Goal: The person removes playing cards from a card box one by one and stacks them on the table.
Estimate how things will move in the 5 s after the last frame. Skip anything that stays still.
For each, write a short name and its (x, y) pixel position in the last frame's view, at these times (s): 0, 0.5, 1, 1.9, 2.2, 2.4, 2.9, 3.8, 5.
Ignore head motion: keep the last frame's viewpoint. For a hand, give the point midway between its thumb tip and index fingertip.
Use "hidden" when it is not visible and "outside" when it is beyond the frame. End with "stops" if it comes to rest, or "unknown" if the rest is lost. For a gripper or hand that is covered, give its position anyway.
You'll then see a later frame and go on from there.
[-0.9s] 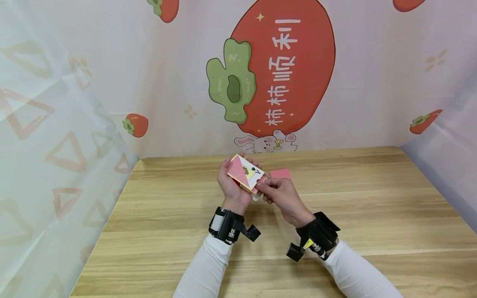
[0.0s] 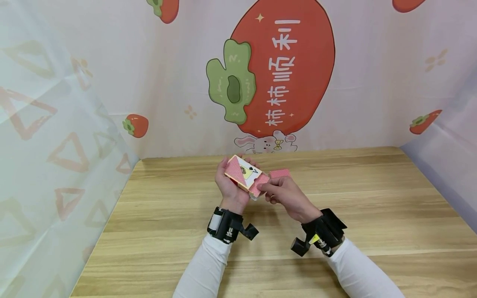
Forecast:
playing card box: (242, 173) (243, 173) (244, 172) (236, 170) (233, 170) stops
red-backed playing card: (258, 185) (258, 185) (260, 186) (261, 187) (261, 187) (264, 188) (282, 170) (286, 166) (283, 178)
left hand: (230, 156) (231, 155) (232, 155) (225, 154) (221, 154) (219, 153) stops
right hand: (256, 189) (258, 187) (262, 185) (266, 184) (269, 188) (273, 190) (289, 176) (291, 172) (287, 179)

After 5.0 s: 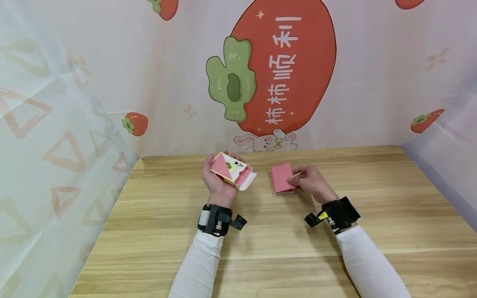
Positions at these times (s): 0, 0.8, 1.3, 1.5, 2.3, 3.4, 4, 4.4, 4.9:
playing card box: (230, 169) (229, 168) (229, 168) (229, 169) (229, 169) (232, 169) (240, 172) stops
left hand: (217, 153) (217, 153) (216, 153) (216, 153) (217, 153) (220, 153) (227, 154) stops
right hand: (287, 178) (287, 179) (288, 180) (288, 180) (287, 181) (280, 174) (258, 181) (254, 187) (254, 187)

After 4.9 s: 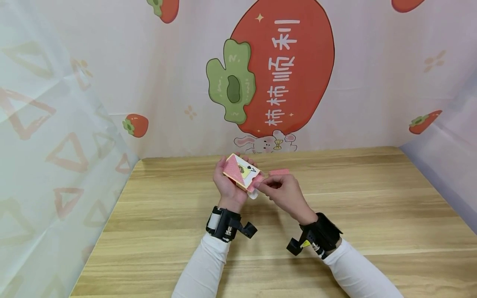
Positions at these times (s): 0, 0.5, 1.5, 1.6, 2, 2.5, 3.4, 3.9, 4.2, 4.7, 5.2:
playing card box: (241, 172) (245, 173) (242, 172) (242, 172) (242, 172) (238, 173) (228, 171) stops
red-backed playing card: (255, 183) (259, 183) (259, 185) (259, 185) (260, 186) (259, 184) (276, 169) (280, 169) (283, 171) (283, 174) (282, 177)
left hand: (229, 155) (234, 154) (230, 155) (230, 155) (230, 155) (225, 156) (215, 158) stops
right hand: (254, 187) (257, 185) (258, 185) (257, 185) (257, 183) (261, 180) (282, 170) (286, 170) (286, 173) (286, 179) (285, 184)

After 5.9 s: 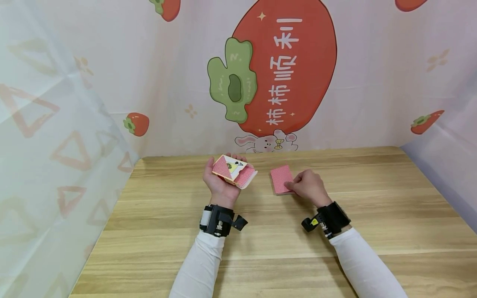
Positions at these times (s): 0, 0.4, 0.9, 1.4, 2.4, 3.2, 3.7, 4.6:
playing card box: (230, 169) (231, 169) (231, 169) (231, 169) (233, 170) (238, 171) (239, 171) (248, 172)
red-backed playing card: (245, 175) (246, 175) (246, 176) (246, 176) (248, 177) (251, 180) (254, 182) (261, 185)
left hand: (217, 156) (217, 156) (218, 155) (218, 156) (220, 156) (226, 155) (227, 156) (236, 155)
right hand: (287, 188) (288, 189) (288, 190) (289, 190) (288, 183) (260, 181) (257, 185) (260, 186)

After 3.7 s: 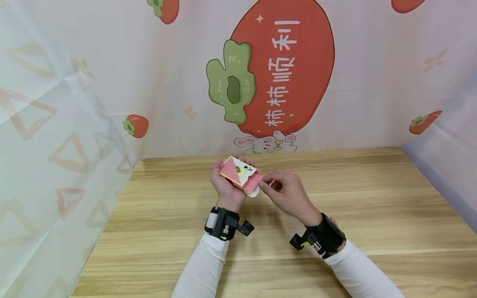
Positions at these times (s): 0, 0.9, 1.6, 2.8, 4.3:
playing card box: (238, 172) (247, 173) (243, 173) (231, 170) (229, 170)
red-backed playing card: (253, 183) (260, 186) (260, 186) (272, 183) (283, 172)
left hand: (226, 157) (235, 156) (231, 157) (218, 155) (216, 155)
right hand: (256, 186) (259, 187) (262, 187) (278, 185) (287, 178)

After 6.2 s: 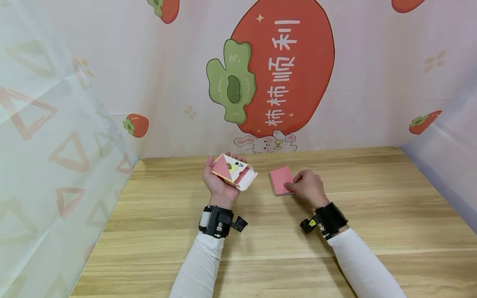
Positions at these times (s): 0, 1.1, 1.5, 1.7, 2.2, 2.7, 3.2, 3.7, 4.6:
playing card box: (230, 170) (231, 171) (231, 171) (231, 171) (233, 171) (236, 172) (239, 174) (247, 175) (248, 175)
left hand: (217, 154) (218, 154) (218, 155) (218, 155) (220, 155) (223, 156) (227, 157) (235, 158) (235, 157)
right hand: (287, 187) (288, 188) (288, 187) (288, 186) (276, 173) (254, 184) (253, 188) (258, 188) (258, 187)

